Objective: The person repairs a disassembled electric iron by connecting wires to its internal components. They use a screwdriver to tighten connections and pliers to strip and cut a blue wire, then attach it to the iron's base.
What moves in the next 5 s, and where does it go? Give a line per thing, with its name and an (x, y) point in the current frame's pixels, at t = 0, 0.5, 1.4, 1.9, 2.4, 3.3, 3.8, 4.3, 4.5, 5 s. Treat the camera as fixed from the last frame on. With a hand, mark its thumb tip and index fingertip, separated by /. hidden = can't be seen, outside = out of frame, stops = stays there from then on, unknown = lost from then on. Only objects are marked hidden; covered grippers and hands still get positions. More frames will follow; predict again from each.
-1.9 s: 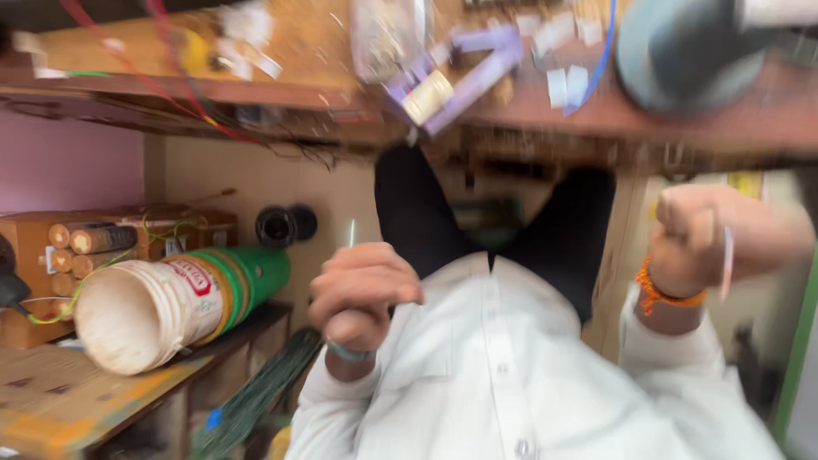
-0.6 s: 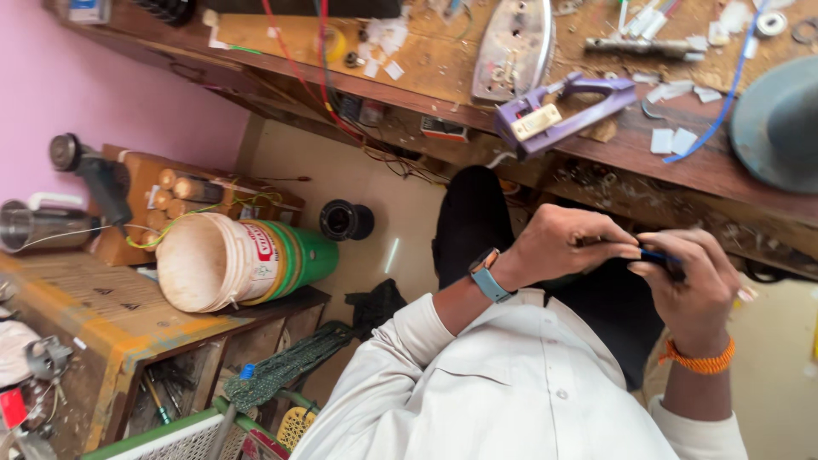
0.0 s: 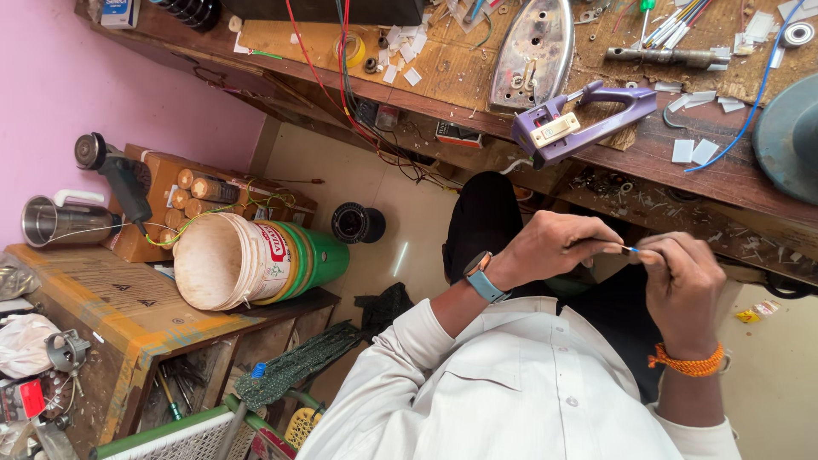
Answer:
short blue wire piece: (634, 250) (589, 248) (631, 253) (587, 220) (542, 136) (613, 177) (724, 97) (728, 75) (729, 66) (729, 66)
purple iron handle: (582, 121) (582, 121) (582, 121) (582, 121) (589, 83) (595, 90) stops
metal iron base: (533, 56) (533, 56) (539, 41) (514, 59) (505, 59) (527, 54) (513, 45) (497, 34) (490, 34) (461, 37)
left hand: (611, 250)/(617, 238) (535, 155)/(544, 144) (534, 63)/(525, 56) (513, 67)/(507, 69) (502, 73)/(498, 69) (502, 85)/(498, 68) (506, 99)/(500, 81) (513, 99)/(498, 72) (511, 95)/(500, 74) (485, 98)/(480, 76)
right hand: (632, 242)/(642, 251) (597, 246)/(587, 254) (635, 251)/(623, 253) (583, 210)/(567, 222) (534, 130)/(541, 129) (620, 131)/(619, 133) (761, 32)/(767, 29) (641, 41)/(646, 24) (525, 78)/(523, 63) (508, 88)/(511, 82)

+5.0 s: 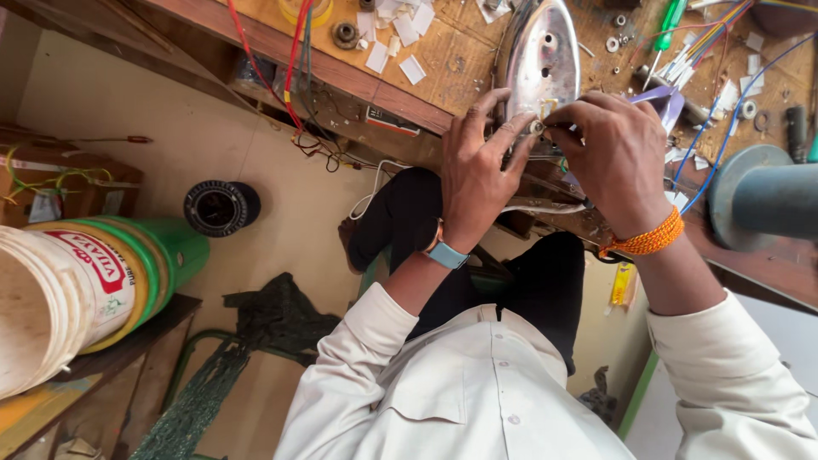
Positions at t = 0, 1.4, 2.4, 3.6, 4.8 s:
metal iron base: (542, 70) (550, 76) (554, 74) (546, 84) (538, 92)
right hand: (553, 131)/(556, 125) (558, 119)/(553, 92) (564, 114)/(553, 99) (570, 115)/(565, 103) (571, 111)/(560, 103)

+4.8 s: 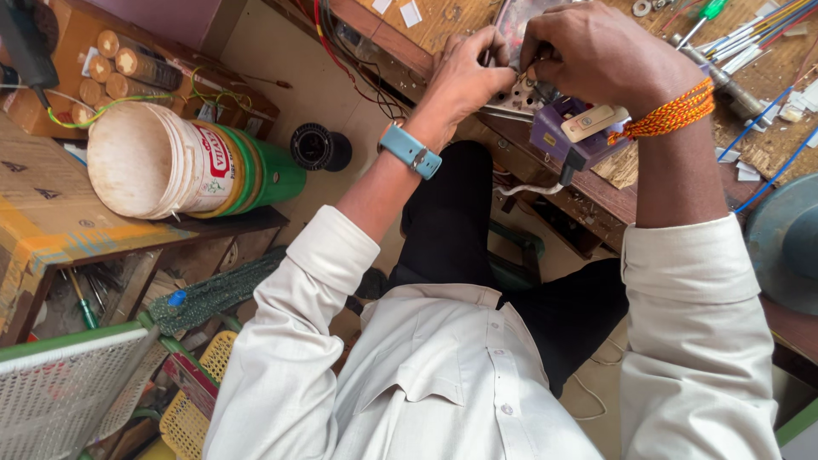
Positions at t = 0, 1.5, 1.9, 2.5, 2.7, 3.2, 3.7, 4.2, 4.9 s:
metal iron base: (521, 45) (545, 28) (540, 40) (548, 47) stops
green screwdriver: (711, 11) (731, 1) (681, 31) (611, 74) (618, 74) (628, 80) (629, 83) (630, 84) (622, 97)
left hand: (506, 83)/(497, 72) (533, 75)/(523, 71) (515, 59)/(512, 63) (529, 71)/(523, 68) (529, 71)/(524, 67) (528, 72)/(530, 62) stops
right hand: (546, 66)/(537, 57) (731, 5)/outside outside (567, 76)/(576, 55) (571, 65)/(579, 60) (586, 70)/(599, 67) (588, 68)/(602, 71) (585, 71)/(604, 74) (585, 83)/(601, 83)

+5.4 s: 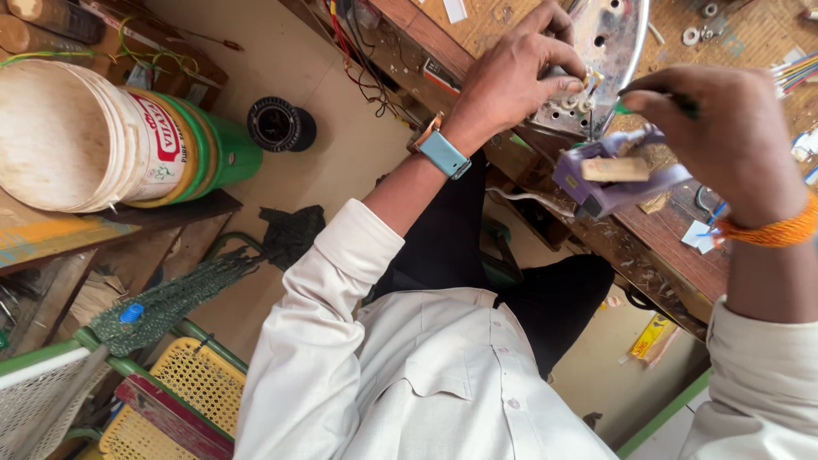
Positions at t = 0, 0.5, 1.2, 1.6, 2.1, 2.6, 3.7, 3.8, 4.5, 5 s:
green screwdriver: (665, 107) (659, 121) (600, 106) (609, 109) (617, 116) (611, 109) (756, 78) (761, 90) (778, 128) (760, 138)
left hand: (579, 89)/(574, 77) (579, 87)/(573, 77) (584, 85)/(573, 73) (586, 86)/(576, 75) (585, 87)/(576, 77) (587, 87)/(579, 75) (564, 116)/(569, 96) (554, 113)/(575, 99) (546, 111)/(542, 90) (558, 113)/(555, 110)
right hand: (624, 111)/(632, 94) (635, 127)/(634, 108) (618, 120)/(608, 103) (627, 125)/(618, 105) (630, 123)/(625, 111) (631, 122)/(625, 106) (747, 73)/(743, 60) (752, 87)/(751, 71) (766, 122)/(769, 108) (750, 139)/(751, 126)

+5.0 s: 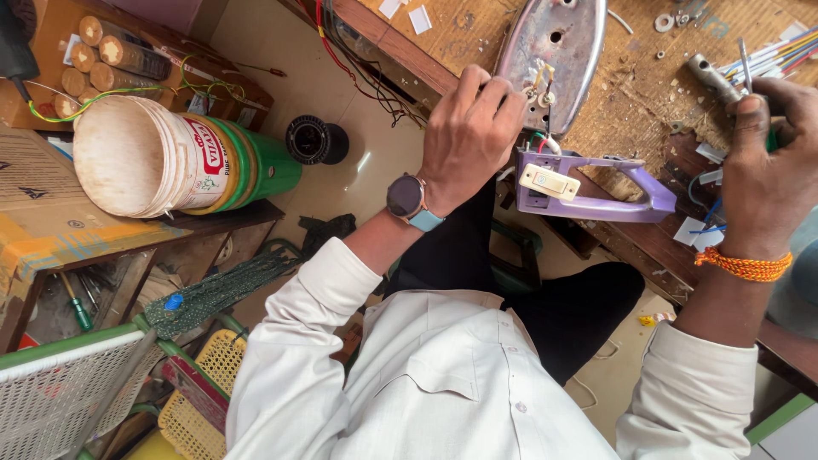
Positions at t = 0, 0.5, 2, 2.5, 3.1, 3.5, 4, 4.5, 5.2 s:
metal iron base: (553, 61) (555, 64) (553, 58) (552, 57) (556, 57) (555, 57) (554, 57) (556, 58) (536, 55)
green screwdriver: (763, 118) (775, 122) (583, 135) (588, 129) (589, 129) (592, 130) (590, 127) (585, 127) outside
left hand: (517, 104)/(512, 102) (506, 80)/(507, 81) (518, 102)/(511, 85) (518, 105)/(514, 83) (528, 97)/(520, 80) (512, 89)/(495, 72) (515, 105)/(514, 86) (516, 89)/(509, 86) (469, 107)/(468, 98)
right hand: (751, 119)/(752, 105) (764, 123)/(759, 107) (567, 126)/(571, 117) (576, 124)/(581, 116) (570, 125)/(578, 115) (572, 127)/(574, 117) (564, 115)/(569, 113) (566, 122)/(575, 119) outside

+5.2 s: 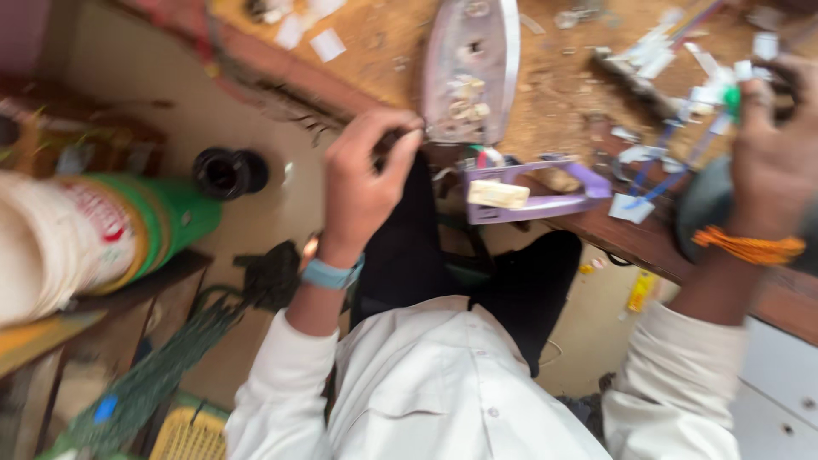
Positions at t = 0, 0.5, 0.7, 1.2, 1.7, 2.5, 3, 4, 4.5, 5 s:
short blue wire piece: (654, 156) (627, 155) (619, 151) (614, 201) (403, 249) (504, 136) (483, 123) (473, 119) (458, 124) (453, 130)
green screwdriver: (732, 100) (716, 111) (716, 111) (716, 111) (716, 111) (716, 111) (716, 111) hidden hidden hidden
left hand: (411, 135)/(408, 126) (395, 199)/(395, 191) (396, 180)/(394, 173) (395, 173)/(393, 166) (380, 205)/(384, 198) (470, 87)/(463, 65) (468, 99)/(460, 84) (472, 108)/(474, 88) (450, 131)/(450, 39) (453, 96)/(456, 40)
right hand: (755, 86)/(765, 66) (636, 140)/(654, 149) (651, 127)/(665, 133) (640, 158)/(653, 156) (427, 237)/(423, 231) (525, 122)/(532, 117) (501, 114)/(507, 109) (499, 112)/(506, 110) (481, 128)/(487, 121) (483, 121)/(488, 114)

